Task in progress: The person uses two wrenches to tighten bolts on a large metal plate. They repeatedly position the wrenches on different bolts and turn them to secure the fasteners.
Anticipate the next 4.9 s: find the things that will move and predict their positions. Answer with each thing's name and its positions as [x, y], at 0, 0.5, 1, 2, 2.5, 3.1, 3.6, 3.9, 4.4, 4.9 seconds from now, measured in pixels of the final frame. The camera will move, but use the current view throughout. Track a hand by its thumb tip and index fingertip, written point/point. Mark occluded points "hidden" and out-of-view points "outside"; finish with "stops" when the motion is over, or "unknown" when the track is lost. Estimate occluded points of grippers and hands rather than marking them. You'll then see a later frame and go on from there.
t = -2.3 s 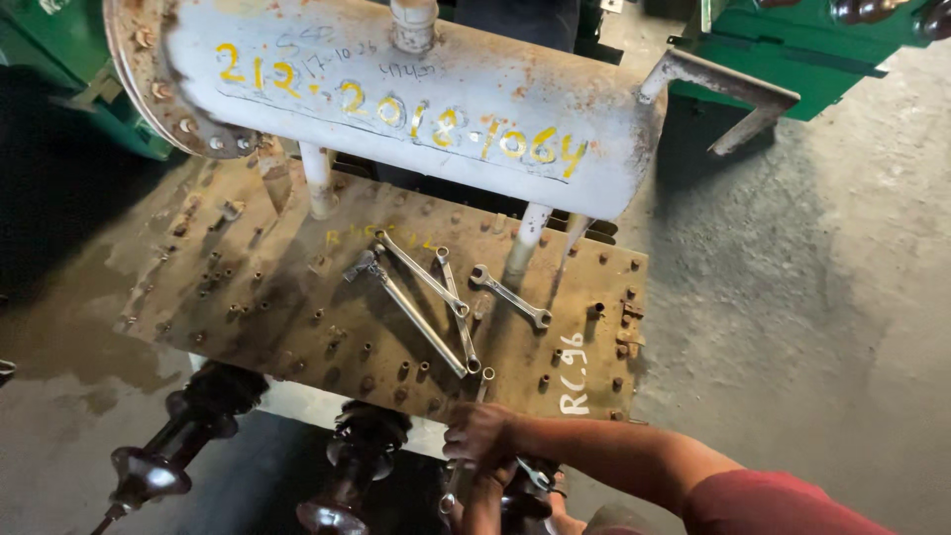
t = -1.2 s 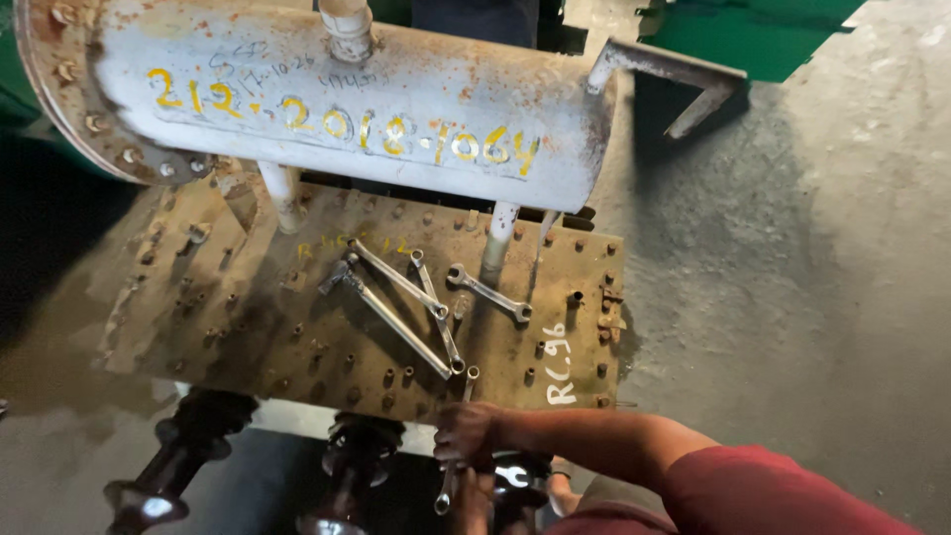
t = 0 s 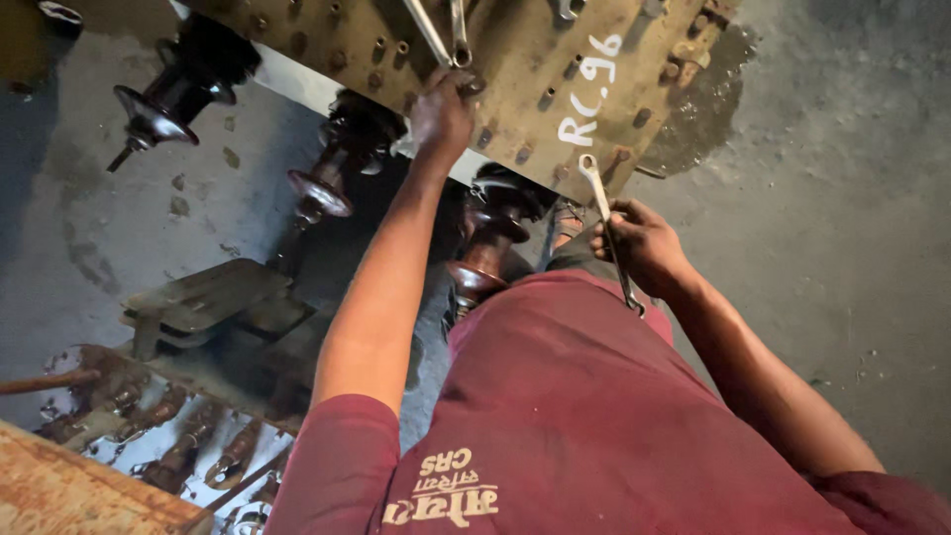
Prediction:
double ring wrench: [612, 238] [556, 224] [512, 226] [503, 229] [507, 210] [550, 194] [526, 221] [542, 223] [544, 236] [508, 222]
double open-end wrench: [472, 202] [491, 214] [497, 192] [502, 194] [504, 195] [504, 188] [511, 189] [501, 197] [505, 202] [496, 207]
left hand: [478, 97]/[470, 80] [500, 158]/[506, 165] [517, 150]/[517, 161] [504, 177]/[509, 151] [510, 129]/[501, 136] [514, 126]/[503, 130] [519, 141]/[519, 144] [523, 148]/[524, 156] [521, 154]/[520, 157] [520, 157]/[521, 158]
right hand: [612, 220]/[602, 222] [558, 225]/[553, 231] [512, 223]/[504, 232] [507, 212]/[502, 250] [500, 197]/[498, 230] [555, 198]/[555, 218] [526, 224]/[513, 234] [544, 240]/[544, 261] [546, 251]/[545, 271] [495, 236]/[487, 252]

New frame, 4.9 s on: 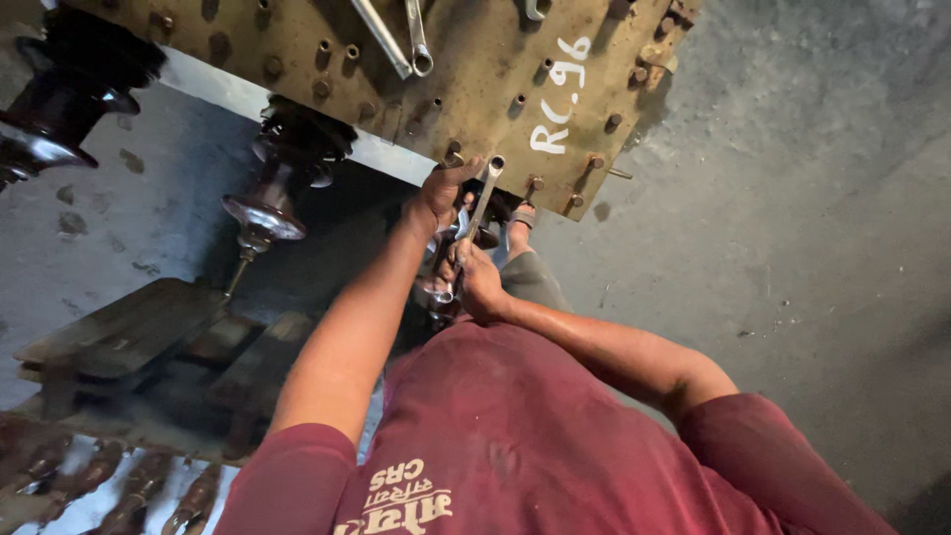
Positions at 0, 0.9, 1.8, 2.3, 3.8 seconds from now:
double ring wrench: [474, 224] [540, 214] [516, 221] [537, 224] [543, 231]
double open-end wrench: [461, 211] [466, 207] [468, 207] [469, 208] [475, 251]
left hand: [482, 158]/[482, 157] [476, 158]/[477, 157] [484, 159]/[480, 149] [486, 156]/[488, 149] [469, 195]/[490, 202]
right hand: [461, 241]/[454, 258] [553, 229]/[559, 251] [524, 234]/[522, 253] [546, 240]/[543, 263] [553, 251]/[547, 276]

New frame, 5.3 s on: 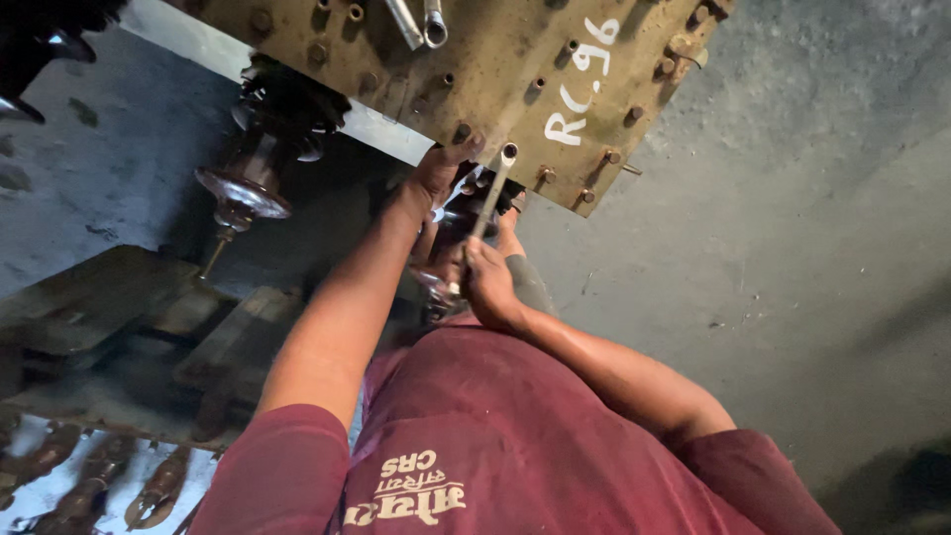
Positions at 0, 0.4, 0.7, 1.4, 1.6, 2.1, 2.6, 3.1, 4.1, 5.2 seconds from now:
double ring wrench: [481, 221] [485, 220] [490, 222] [587, 173] [593, 119] [533, 102] [576, 170] [481, 219] [595, 147] [505, 215]
left hand: [480, 136]/[483, 132] [481, 139]/[486, 124] [477, 139]/[483, 140] [486, 139]/[486, 145] [487, 136]/[489, 142] [483, 135]/[487, 126] [490, 135]/[495, 143] [489, 136]/[492, 137] [497, 135]/[497, 143] [499, 139]/[505, 144]
right hand: [476, 239]/[462, 246] [477, 239]/[468, 243] [484, 238]/[478, 261] [606, 185]/[612, 181] [614, 108]/[635, 100] [534, 106]/[540, 89] [552, 149]/[559, 158] [502, 185]/[486, 195] [596, 152]/[610, 150] [511, 214]/[503, 231]

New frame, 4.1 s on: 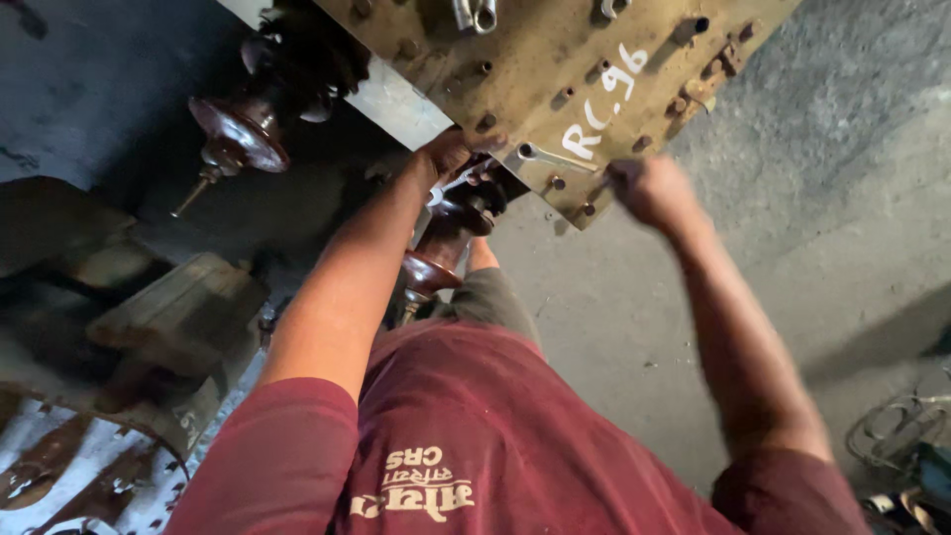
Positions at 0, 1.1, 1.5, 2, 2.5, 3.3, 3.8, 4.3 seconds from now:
double ring wrench: [594, 169] [497, 217] [605, 156] [636, 121] [510, 218] [546, 217] [608, 116] [607, 158]
right hand: [595, 173]/[607, 175] [503, 217]/[491, 233] [619, 157]/[633, 157] [629, 133]/[652, 132] [512, 224]/[495, 236] [550, 219]/[547, 242] [618, 116]/[641, 106] [616, 168]/[634, 166]

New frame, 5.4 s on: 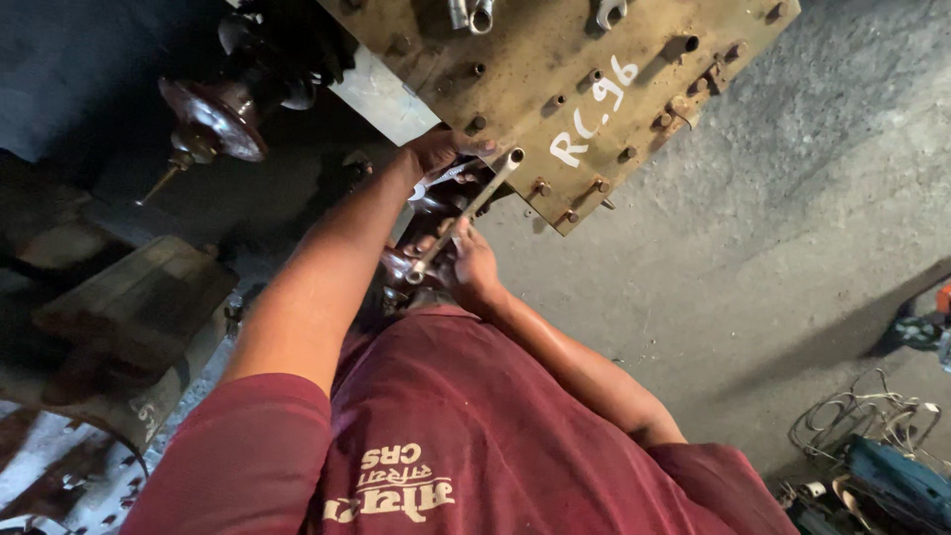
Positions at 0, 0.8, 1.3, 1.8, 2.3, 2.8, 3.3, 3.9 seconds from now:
double ring wrench: [467, 215] [577, 163] [549, 221] [468, 209] [578, 174] [577, 132] [483, 104] [469, 112]
double open-end wrench: [444, 175] [446, 172] [448, 177] [451, 178] [452, 180] [446, 184] [444, 187] [493, 186]
left hand: [492, 147]/[502, 142] [494, 144]/[498, 142] [496, 148]/[500, 148] [493, 149]/[504, 145] [496, 147]/[498, 145] [490, 146]/[494, 133] [487, 163]/[484, 170] [503, 174]/[510, 163]
right hand: [466, 220]/[445, 231] [571, 164]/[580, 161] [556, 201]/[548, 217] [488, 196]/[467, 206] [578, 179]/[593, 186] [574, 134]/[602, 123] [473, 114]/[492, 111] [463, 115]/[471, 105]

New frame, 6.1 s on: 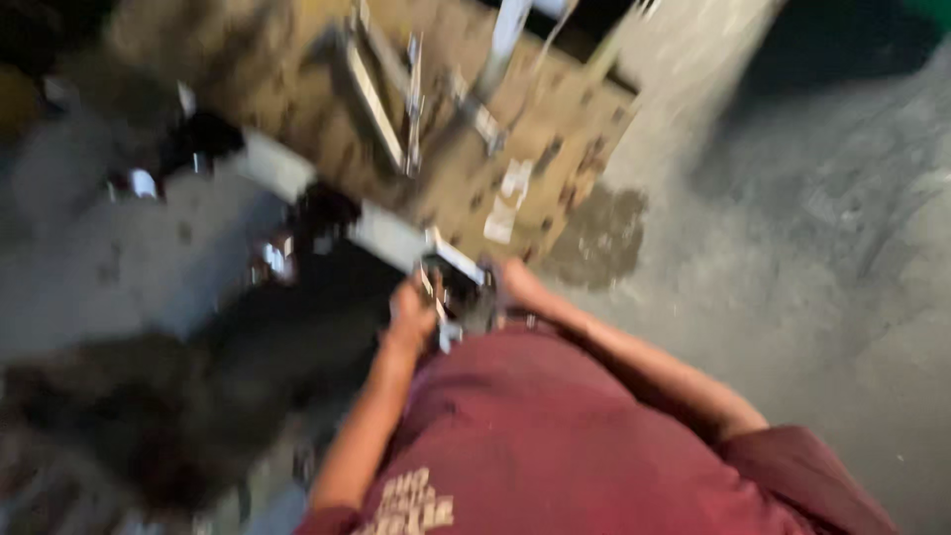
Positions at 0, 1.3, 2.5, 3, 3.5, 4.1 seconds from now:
double ring wrench: [474, 269] [469, 305] [468, 308] [481, 306] [469, 300] [463, 294]
double open-end wrench: [438, 309] [587, 275] [577, 298] [516, 265] [521, 261] [497, 273]
left hand: [436, 274]/[438, 272] [459, 275]/[452, 248] [474, 264]/[482, 255] [477, 263]/[474, 264] [458, 253]/[461, 244] [448, 223]/[472, 229]
right hand: [485, 293]/[478, 267] [587, 284]/[594, 284] [582, 297]/[584, 306] [534, 268]/[533, 273] [533, 263]/[529, 271] [502, 292]/[506, 300]

